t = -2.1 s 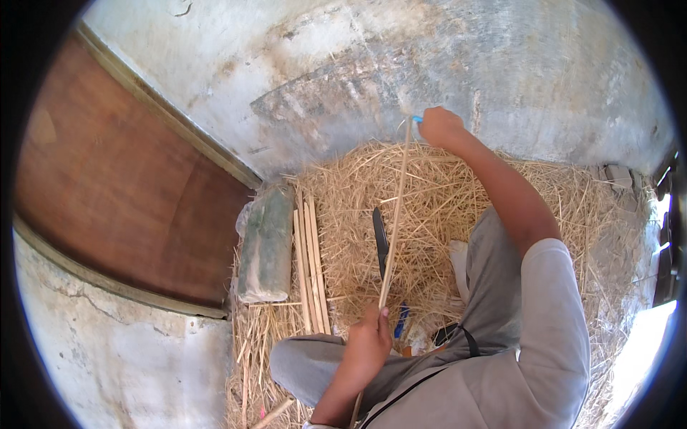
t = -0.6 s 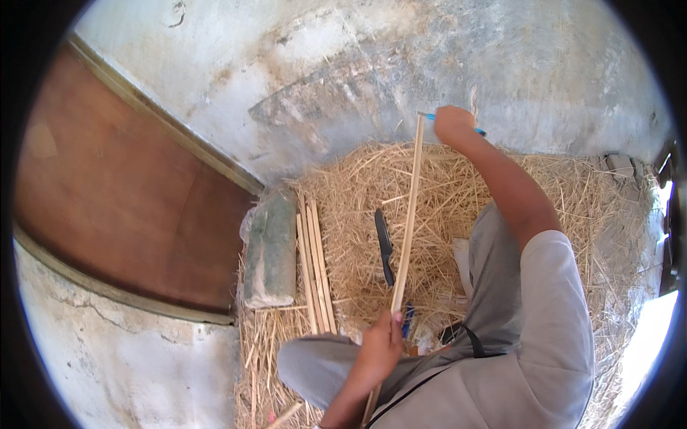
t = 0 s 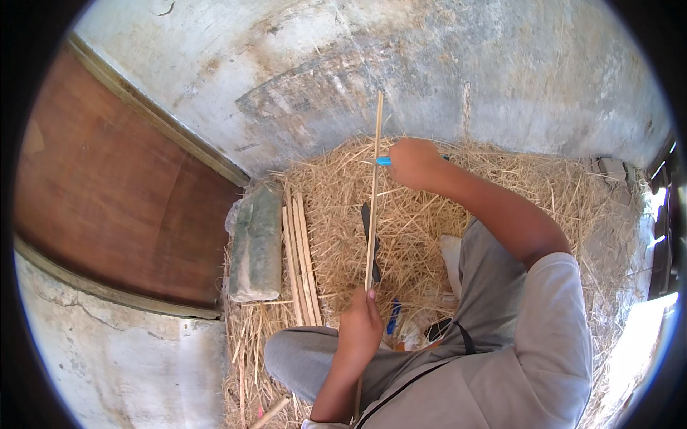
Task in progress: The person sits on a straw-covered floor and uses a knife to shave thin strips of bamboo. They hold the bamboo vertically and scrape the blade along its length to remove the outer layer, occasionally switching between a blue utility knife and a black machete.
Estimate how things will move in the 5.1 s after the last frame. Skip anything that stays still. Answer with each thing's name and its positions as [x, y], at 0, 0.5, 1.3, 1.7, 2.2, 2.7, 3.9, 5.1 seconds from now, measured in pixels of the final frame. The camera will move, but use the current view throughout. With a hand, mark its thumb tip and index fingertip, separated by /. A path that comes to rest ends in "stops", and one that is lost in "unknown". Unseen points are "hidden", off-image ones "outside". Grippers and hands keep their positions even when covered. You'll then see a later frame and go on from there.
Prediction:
long pale bamboo strip: [370, 257] [388, 261] [378, 268] [380, 262] [365, 250] [413, 233] [321, 219] [302, 217]
blue utility knife: [388, 161] [430, 109] [405, 143] [437, 123] [383, 142] [450, 74] [339, 151] [317, 156]
left hand: [374, 293]/[370, 302] [384, 310]/[377, 315] [377, 307]/[371, 308] [382, 309]/[377, 316] [365, 293]/[375, 313] [391, 315]/[396, 331] [318, 209]/[329, 220] [307, 212]/[310, 228]
right hand: [397, 170]/[406, 169] [434, 115]/[440, 122] [415, 150]/[418, 152] [438, 128]/[445, 134] [377, 141]/[385, 149] [440, 73]/[443, 87] [325, 155]/[331, 155] [304, 163]/[306, 161]

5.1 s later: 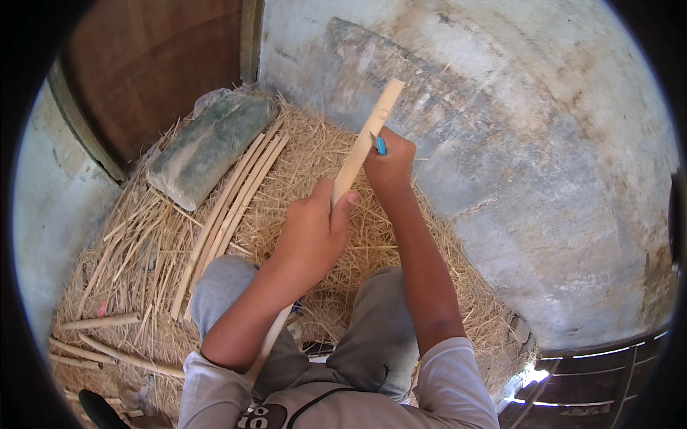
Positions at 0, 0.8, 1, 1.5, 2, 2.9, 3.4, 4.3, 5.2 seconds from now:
long pale bamboo strip: [339, 193] [343, 198] [381, 243] [339, 203] [384, 239] [339, 201] [345, 205] [333, 208] [350, 219]
blue utility knife: [381, 146] [403, 104] [464, 111] [386, 143] [470, 132] [392, 107] [395, 148] [391, 111] [400, 149]
left hand: [351, 196]/[335, 209] [359, 201]/[344, 211] [386, 252]/[372, 255] [354, 201]/[339, 211] [390, 248]/[372, 254] [349, 201]/[336, 213] [360, 205]/[353, 225] [347, 209]/[332, 226] [362, 224]/[348, 234]
right hand: [364, 138]/[367, 138] [393, 97]/[389, 111] [446, 101]/[439, 111] [374, 126]/[368, 137] [452, 121]/[444, 134] [380, 114]/[383, 118] [378, 140]/[379, 141] [381, 108]/[385, 110] [380, 135]/[381, 135]

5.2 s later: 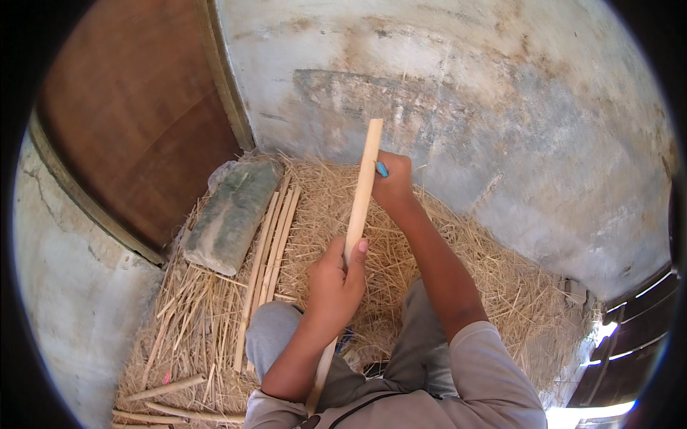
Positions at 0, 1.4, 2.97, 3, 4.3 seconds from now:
blue utility knife: [382, 169] [377, 184] [376, 170] [374, 170] [377, 176]
right hand: [361, 165]/[363, 164] [355, 176]/[356, 180] [363, 160]/[367, 170] [363, 158]/[368, 169] [362, 163]/[371, 173]

